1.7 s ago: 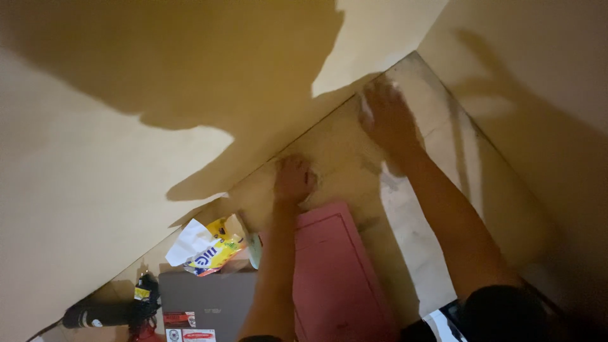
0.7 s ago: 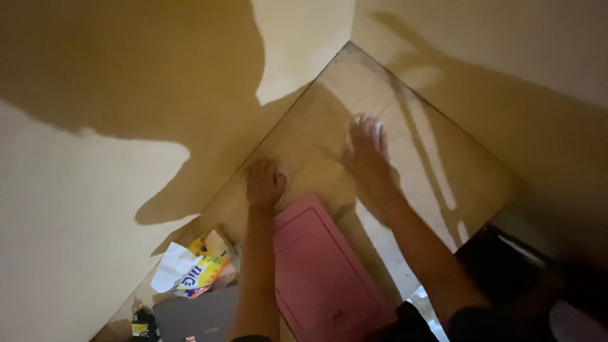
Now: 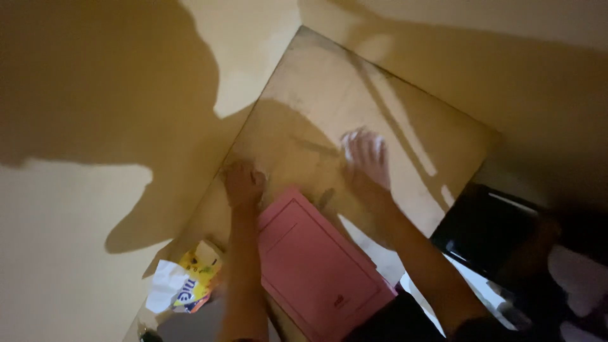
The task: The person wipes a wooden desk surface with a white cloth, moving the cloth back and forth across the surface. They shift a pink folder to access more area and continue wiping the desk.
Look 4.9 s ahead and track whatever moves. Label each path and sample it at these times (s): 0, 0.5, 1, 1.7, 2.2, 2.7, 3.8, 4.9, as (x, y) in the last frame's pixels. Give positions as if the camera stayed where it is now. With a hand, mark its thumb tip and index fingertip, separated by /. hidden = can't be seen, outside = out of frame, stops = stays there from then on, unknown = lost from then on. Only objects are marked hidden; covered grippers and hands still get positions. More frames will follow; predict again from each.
white tissue: (362, 145) (426, 157) (450, 160) (432, 172) (436, 148) (424, 168) (422, 150) (396, 126)
right hand: (349, 164)/(354, 134) (404, 170)/(415, 143) (424, 161)/(450, 141) (415, 174)/(437, 154) (415, 151)/(443, 134) (406, 173)/(429, 151) (404, 159)/(423, 138) (380, 139)/(398, 112)

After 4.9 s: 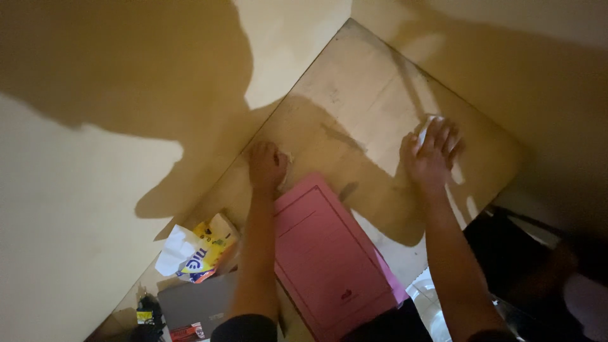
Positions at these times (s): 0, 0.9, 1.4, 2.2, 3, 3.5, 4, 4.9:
white tissue: (433, 132) (405, 114) (390, 118) (378, 85) (352, 98) (328, 107) (307, 115) (370, 65)
right hand: (415, 142)/(437, 118) (387, 127)/(403, 102) (375, 132)/(390, 106) (360, 100)/(373, 75) (334, 116)/(343, 88) (315, 120)/(321, 95) (297, 132)/(298, 106) (354, 83)/(360, 56)

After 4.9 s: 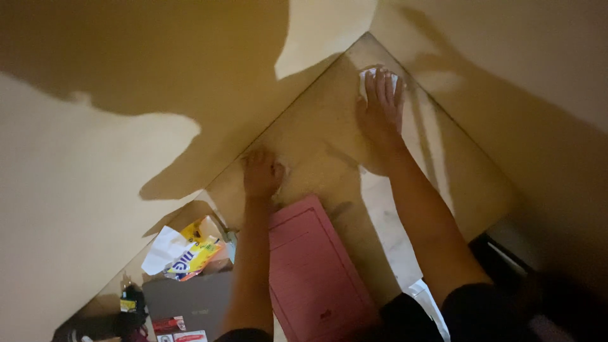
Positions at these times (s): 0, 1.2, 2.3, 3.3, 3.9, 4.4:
white tissue: (377, 84) (438, 237) outside (430, 341) (403, 229) (387, 221)
white tissue: (283, 171) hidden (384, 306) (376, 311) (339, 305) (323, 298)
left hand: (279, 164)/(274, 162) (278, 164)/(272, 168) (390, 291)/(400, 296) (379, 318)/(373, 297) (345, 310)/(334, 293) (327, 295)/(320, 282)
right hand: (358, 100)/(368, 73) (421, 241)/(439, 217) outside (439, 341)/(445, 330) (437, 254)/(438, 246) (375, 229)/(384, 206)

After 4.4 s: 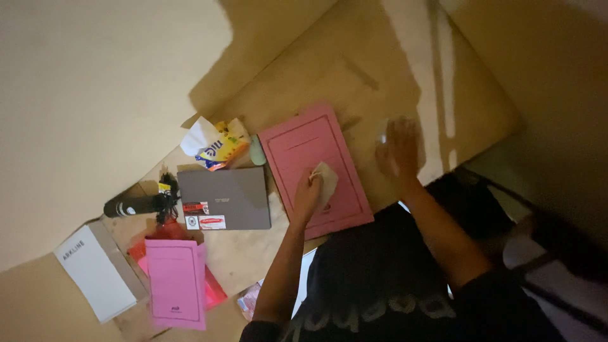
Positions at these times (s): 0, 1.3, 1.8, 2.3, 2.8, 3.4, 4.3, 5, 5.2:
white tissue: (390, 133) (286, 72) (330, 56) (338, 50) (380, 69) (406, 62) (405, 114) (408, 102) (393, 110)
white tissue: (324, 182) (319, 172) (319, 172) (313, 174) (277, 90) hidden hidden hidden hidden
left hand: (328, 176)/(323, 174) (324, 171)/(316, 174) (324, 173)/(317, 175) (317, 173)/(313, 173) (285, 92)/(277, 88) (303, 81)/(296, 70) (303, 72)/(298, 67) stops
right hand: (379, 142)/(390, 120) (291, 87)/(278, 70) (333, 66)/(329, 47) (346, 69)/(337, 50) (371, 86)/(376, 58) (390, 82)/(399, 54) (379, 125)/(389, 106) (390, 110)/(407, 92) (372, 123)/(385, 99)

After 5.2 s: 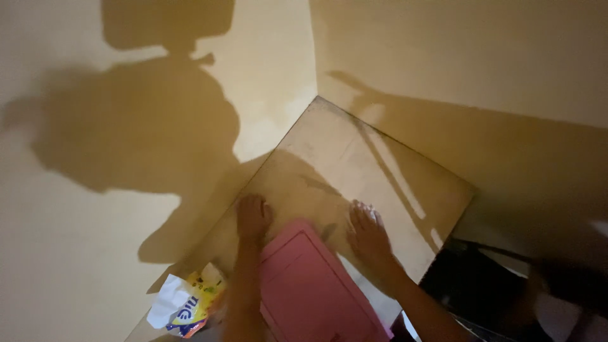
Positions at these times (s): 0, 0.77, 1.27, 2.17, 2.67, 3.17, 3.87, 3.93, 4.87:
white tissue: (364, 213) (382, 226) (378, 221) (407, 224) (386, 215) (425, 212) (425, 213) (426, 210) (386, 173)
right hand: (350, 230)/(353, 206) (360, 242)/(365, 215) (359, 234)/(365, 212) (398, 234)/(403, 210) (368, 228)/(372, 206) (438, 227)/(430, 209) (411, 221)/(430, 203) (411, 215)/(433, 196) (367, 179)/(385, 161)

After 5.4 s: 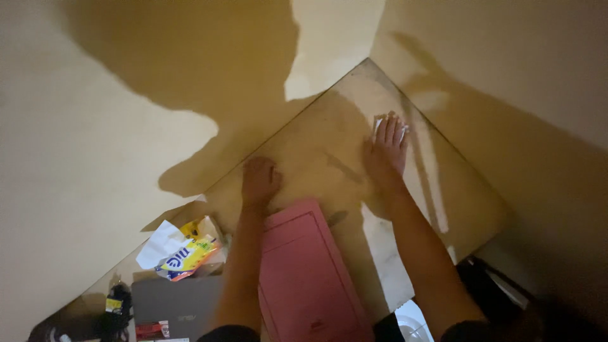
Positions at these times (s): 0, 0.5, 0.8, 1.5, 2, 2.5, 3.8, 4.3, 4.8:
white tissue: (389, 129) (362, 94) (325, 117) (353, 156) (404, 190) (387, 262) (485, 211) (444, 200) (427, 189)
right hand: (365, 140)/(386, 118) (334, 111)/(352, 86) (305, 133)/(315, 110) (345, 169)/(352, 146) (377, 200)/(396, 177) (363, 269)/(376, 248) (455, 204)/(487, 197) (422, 198)/(448, 183) (407, 191)/(431, 173)

